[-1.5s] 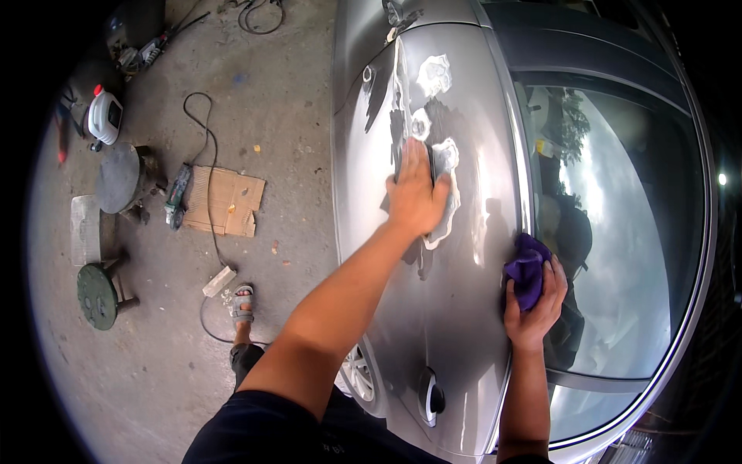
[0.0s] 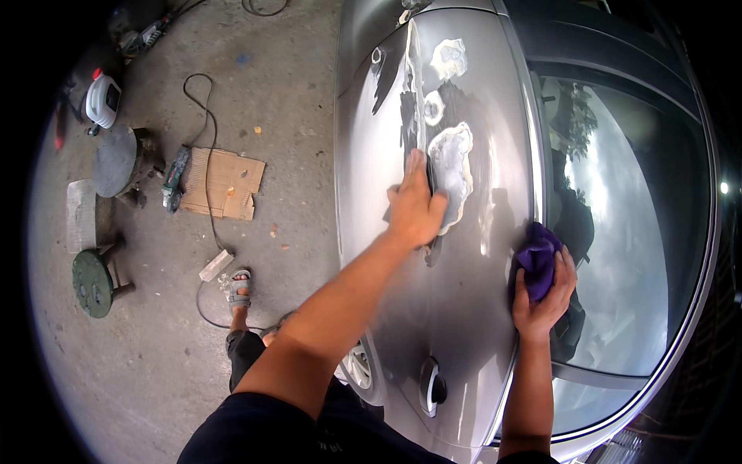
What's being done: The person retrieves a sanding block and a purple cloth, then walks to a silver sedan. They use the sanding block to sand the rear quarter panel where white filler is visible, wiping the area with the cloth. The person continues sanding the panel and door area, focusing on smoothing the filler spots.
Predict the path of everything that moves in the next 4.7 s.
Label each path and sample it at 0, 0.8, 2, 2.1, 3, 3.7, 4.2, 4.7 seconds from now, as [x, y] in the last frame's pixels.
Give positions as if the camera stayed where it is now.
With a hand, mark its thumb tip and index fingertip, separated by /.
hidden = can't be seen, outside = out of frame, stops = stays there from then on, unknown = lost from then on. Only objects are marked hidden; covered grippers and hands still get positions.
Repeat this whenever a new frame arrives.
black sanding block: [417, 191] [417, 181] [428, 259] [426, 269] [428, 233] [435, 259] [439, 277] [433, 274]
left hand: [438, 209]/[415, 165] [436, 203]/[417, 162] [450, 256]/[428, 206] [449, 270]/[431, 220] [449, 266]/[425, 221] [454, 287]/[440, 239] [456, 298]/[449, 249] [453, 291]/[435, 245]

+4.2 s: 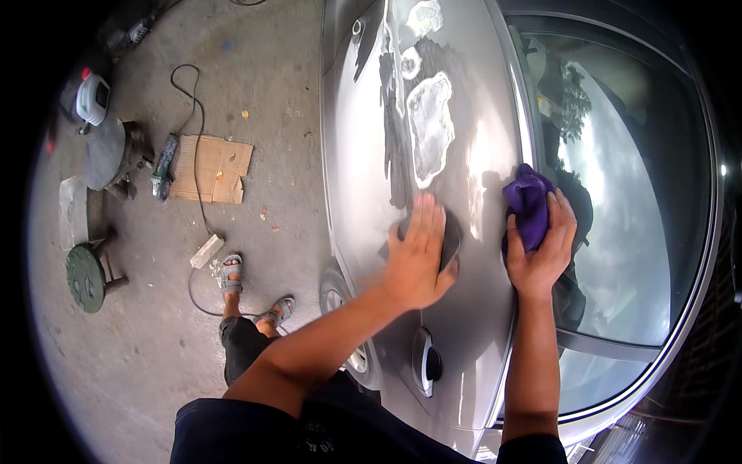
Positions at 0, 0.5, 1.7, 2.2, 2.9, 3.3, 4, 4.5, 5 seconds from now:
black sanding block: [427, 237] [420, 233] [451, 166] [447, 195] [456, 126] [457, 153] [432, 251] [445, 163] [445, 97]
left hand: [447, 259]/[435, 206] [443, 252]/[421, 202] [471, 217]/[463, 159] [473, 221]/[467, 162] [483, 179]/[474, 119] [478, 191]/[469, 133] [454, 265]/[450, 211] [473, 188]/[457, 131] [474, 125]/[457, 74]

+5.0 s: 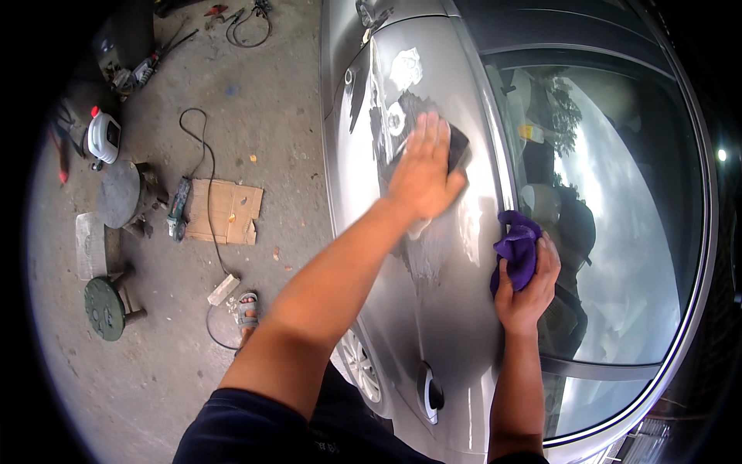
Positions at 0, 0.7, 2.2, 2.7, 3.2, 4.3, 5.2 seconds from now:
black sanding block: [430, 151] [414, 81] [426, 124] [421, 97] [400, 64] [399, 118] [402, 110]
purple cloth: [517, 249] [514, 240] [508, 149] [508, 148] [508, 149] [504, 147] [504, 145]
left hand: [458, 176]/[440, 126] [441, 105]/[422, 70] [453, 139]/[440, 90] [447, 109]/[426, 66] [429, 84]/[402, 56] [422, 120]/[394, 91] [427, 126]/[399, 93]
right hand: [509, 259]/[543, 238] [507, 253]/[540, 226] [498, 163]/[530, 132] [498, 162]/[531, 132] [499, 164]/[531, 135] [498, 163]/[527, 132] [496, 157]/[526, 128]

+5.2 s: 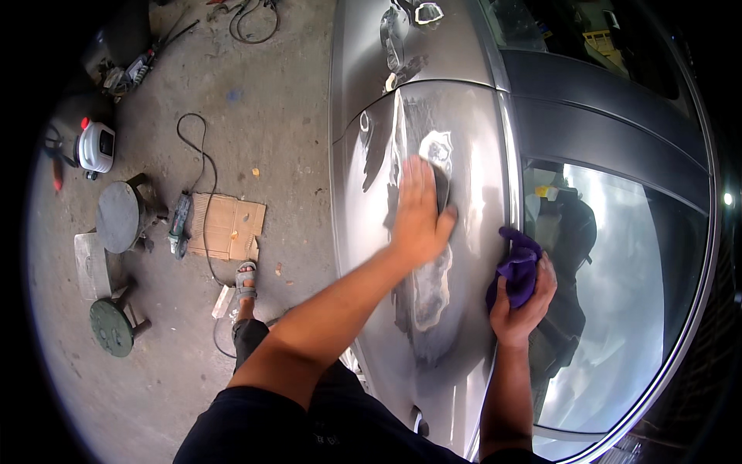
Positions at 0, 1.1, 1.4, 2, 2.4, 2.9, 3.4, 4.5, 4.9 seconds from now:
black sanding block: [422, 194] [407, 269] [405, 219] [409, 269] [405, 212] [403, 195] [398, 150] [402, 134] [402, 121]
purple cloth: [517, 267] [519, 262] [520, 261] [522, 255] [527, 248] [527, 251] [519, 181] stops
left hand: [446, 216]/[422, 173] [426, 264]/[404, 224] [421, 242]/[399, 203] [422, 285]/[404, 246] [419, 225]/[396, 197] [421, 209]/[397, 180] [416, 166]/[394, 137] [416, 153]/[395, 120] [413, 146]/[395, 112]
right hand: [507, 274]/[542, 258] [508, 273]/[541, 255] [510, 273]/[541, 254] [509, 263]/[540, 244] [513, 256]/[543, 239] [514, 262]/[543, 243] [511, 195]/[536, 167] [509, 199]/[535, 170] unknown

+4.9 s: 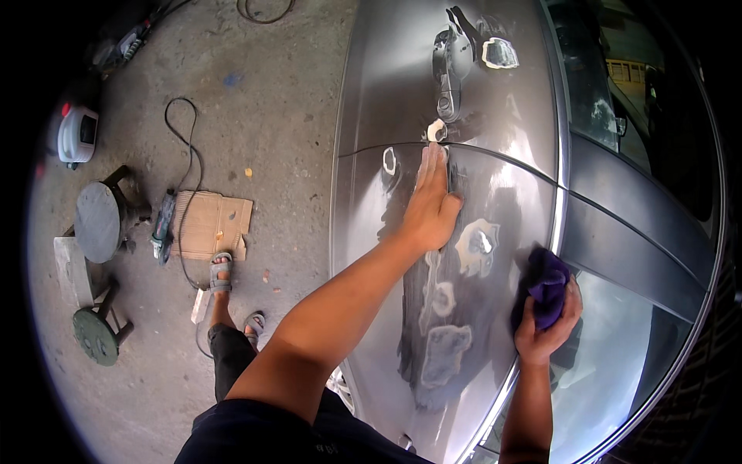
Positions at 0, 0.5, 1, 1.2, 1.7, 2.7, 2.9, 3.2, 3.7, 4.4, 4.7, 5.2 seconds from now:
black sanding block: [439, 179] [427, 187] [452, 198] [458, 189] [456, 221] [470, 200] [475, 209] [475, 199] [470, 207] [470, 231] [471, 249] [472, 279]
left hand: [447, 212]/[431, 163] [444, 209]/[432, 160] [466, 227]/[452, 169] [471, 223]/[454, 167] [476, 232]/[461, 178] [495, 221]/[468, 167] [493, 211]/[465, 161] [495, 200]/[463, 154] [493, 230]/[470, 174] [486, 267]/[483, 201] unknown

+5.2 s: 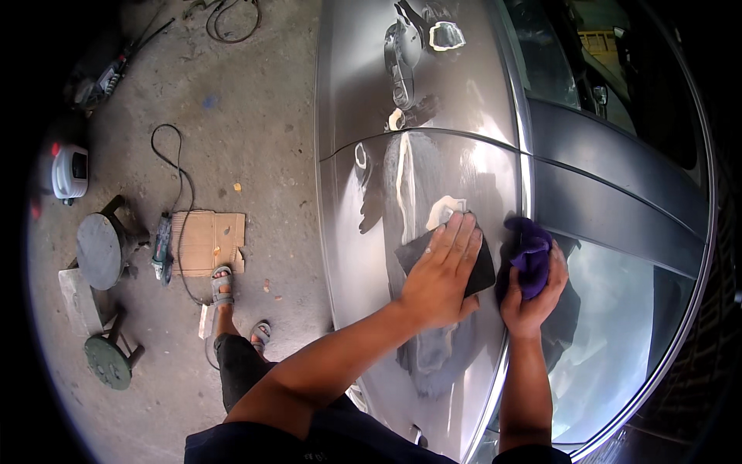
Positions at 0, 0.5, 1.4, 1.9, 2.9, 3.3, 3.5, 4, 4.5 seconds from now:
black sanding block: [451, 258] [445, 190] [408, 196] [393, 181] [397, 173] [379, 159] [413, 171] [378, 167] [380, 208]
left hand: [476, 287]/[477, 220] [477, 232]/[463, 165] [424, 198]/[398, 166] [406, 180]/[382, 152] [409, 172]/[383, 148] [404, 155]/[378, 144] [423, 170]/[394, 148] [396, 182]/[370, 158] [396, 206]/[373, 177]
right hand: [518, 266]/[553, 247] [519, 266]/[553, 247] [523, 274]/[556, 252] [522, 278]/[559, 256] [523, 278]/[560, 253] stops

